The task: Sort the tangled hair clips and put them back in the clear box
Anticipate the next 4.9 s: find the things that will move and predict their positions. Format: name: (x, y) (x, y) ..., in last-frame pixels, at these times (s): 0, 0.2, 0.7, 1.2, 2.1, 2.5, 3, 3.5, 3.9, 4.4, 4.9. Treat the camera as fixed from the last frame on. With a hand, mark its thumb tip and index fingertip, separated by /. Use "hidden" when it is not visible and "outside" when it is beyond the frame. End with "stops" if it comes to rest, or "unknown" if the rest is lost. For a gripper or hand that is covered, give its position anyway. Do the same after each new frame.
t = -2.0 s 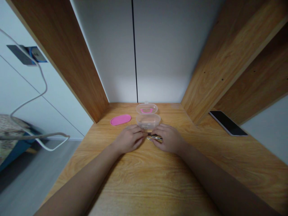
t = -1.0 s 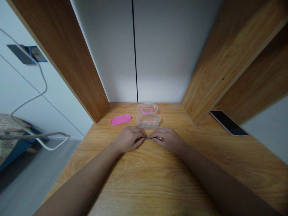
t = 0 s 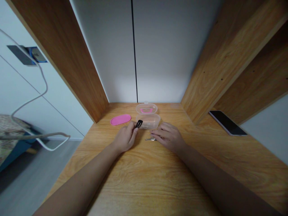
black snap hair clip: (139, 124) (136, 122) (139, 119) (144, 122) (142, 123) (140, 121) (138, 122) (139, 123) (139, 123) (144, 127) (143, 131)
black snap hair clip: hidden hidden (153, 123) (160, 117) (155, 118) (156, 119) (153, 119) (153, 120) (153, 120) (149, 126) (146, 130)
left hand: (137, 129)/(138, 129) (137, 128)/(138, 128) (141, 126)/(140, 127) (143, 130)/(142, 130) (146, 132)/(142, 133) (144, 130)/(142, 132) (143, 129)/(139, 132) (143, 131)/(139, 133) (143, 131)/(139, 133) (146, 134)/(142, 138) (148, 138)/(144, 140)
right hand: (153, 135)/(151, 134) (154, 134)/(151, 132) (154, 135)/(149, 126) (155, 125)/(161, 121) (155, 126)/(155, 125) (155, 125)/(155, 126) (153, 128)/(155, 128) (153, 129)/(155, 129) (153, 129)/(155, 129) (151, 133)/(151, 133) (149, 137)/(150, 138)

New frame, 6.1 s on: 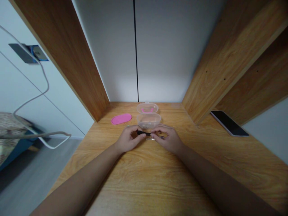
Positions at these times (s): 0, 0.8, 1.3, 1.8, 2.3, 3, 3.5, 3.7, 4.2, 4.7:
black snap hair clip: (142, 133) (144, 131) (155, 116) (152, 117) (155, 121) stops
black snap hair clip: (146, 133) (146, 131) (155, 116) (153, 117) (155, 120) stops
cream and metal hair clip: (153, 140) (153, 140) (153, 140) (153, 140) (153, 140) (152, 141) (150, 135) (149, 134) (148, 130) (149, 129)
cream and metal hair clip: (161, 137) (161, 137) (161, 137) (161, 137) (161, 137) (156, 138) (156, 137) (155, 135) (153, 135) (153, 132)
left hand: (145, 136)/(142, 137) (145, 134)/(144, 135) (141, 129)/(142, 125) (141, 130)/(143, 129) (142, 132)/(144, 132) (147, 140)/(150, 140) (145, 135)/(147, 136) (144, 133)/(145, 135) (144, 133)/(145, 133) (144, 132)/(144, 131)
right hand: (151, 135)/(150, 134) (153, 131)/(151, 130) (163, 120)/(162, 119) (160, 119)/(159, 118) (165, 118)/(162, 117) (162, 135)/(159, 136) (158, 137)/(156, 137) (157, 136)/(154, 136) (155, 136)/(151, 136) (157, 134)/(153, 135)

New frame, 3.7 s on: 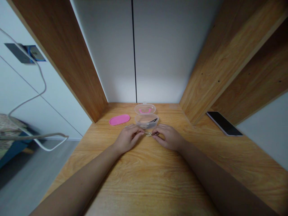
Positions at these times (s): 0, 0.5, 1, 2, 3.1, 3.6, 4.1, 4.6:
cream and metal hair clip: (148, 134) (146, 131) (147, 129) (145, 129) (143, 128) stops
cream and metal hair clip: (153, 135) (151, 135) (151, 132) (148, 128) (150, 124) stops
right hand: (155, 136)/(152, 136) (153, 137)/(150, 137) (155, 135)/(152, 135) (147, 135)/(149, 135) (150, 132)/(150, 132) (149, 133)/(151, 133) (148, 135)/(151, 133) (148, 136)/(150, 134)

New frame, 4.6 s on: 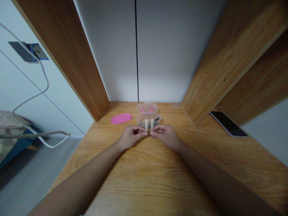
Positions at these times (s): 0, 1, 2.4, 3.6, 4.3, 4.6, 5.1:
cream and metal hair clip: (146, 126) (146, 126) (147, 129) (148, 132) (146, 132) (146, 135) (147, 130)
cream and metal hair clip: (152, 125) (152, 125) (151, 126) (151, 135) (148, 135) (149, 138) (149, 130)
left hand: (149, 134)/(147, 134) (148, 134)/(147, 134) (148, 135)/(147, 135) (147, 131)/(144, 132) (146, 130)/(141, 131) stops
right hand: (150, 135)/(152, 133) (149, 136)/(152, 133) (149, 138)/(151, 134) (150, 141)/(150, 142) (150, 141)/(148, 140) (151, 143)/(147, 141) (150, 134)/(148, 133)

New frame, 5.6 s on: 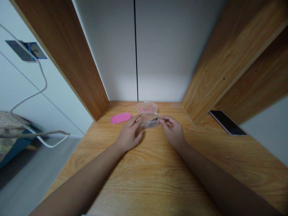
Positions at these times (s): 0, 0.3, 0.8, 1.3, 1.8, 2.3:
cream and metal hair clip: (157, 116) (161, 116) (156, 119) (155, 126) hidden hidden
cream and metal hair clip: (158, 116) (162, 116) (156, 119) (156, 126) hidden hidden
clear plastic box with hinged lid and pink handle: (148, 115) (149, 115) (152, 119) stops
left hand: (142, 131)/(145, 118) (141, 130)/(143, 121) (146, 136)/(150, 127) (145, 136)/(150, 127) (144, 135)/(149, 126) (132, 125)/(133, 117)
right hand: (160, 121)/(159, 120) (164, 119)/(162, 119) (160, 122)/(159, 121) (162, 122)/(160, 121) (156, 129)/(157, 120) (154, 131)/(152, 121)

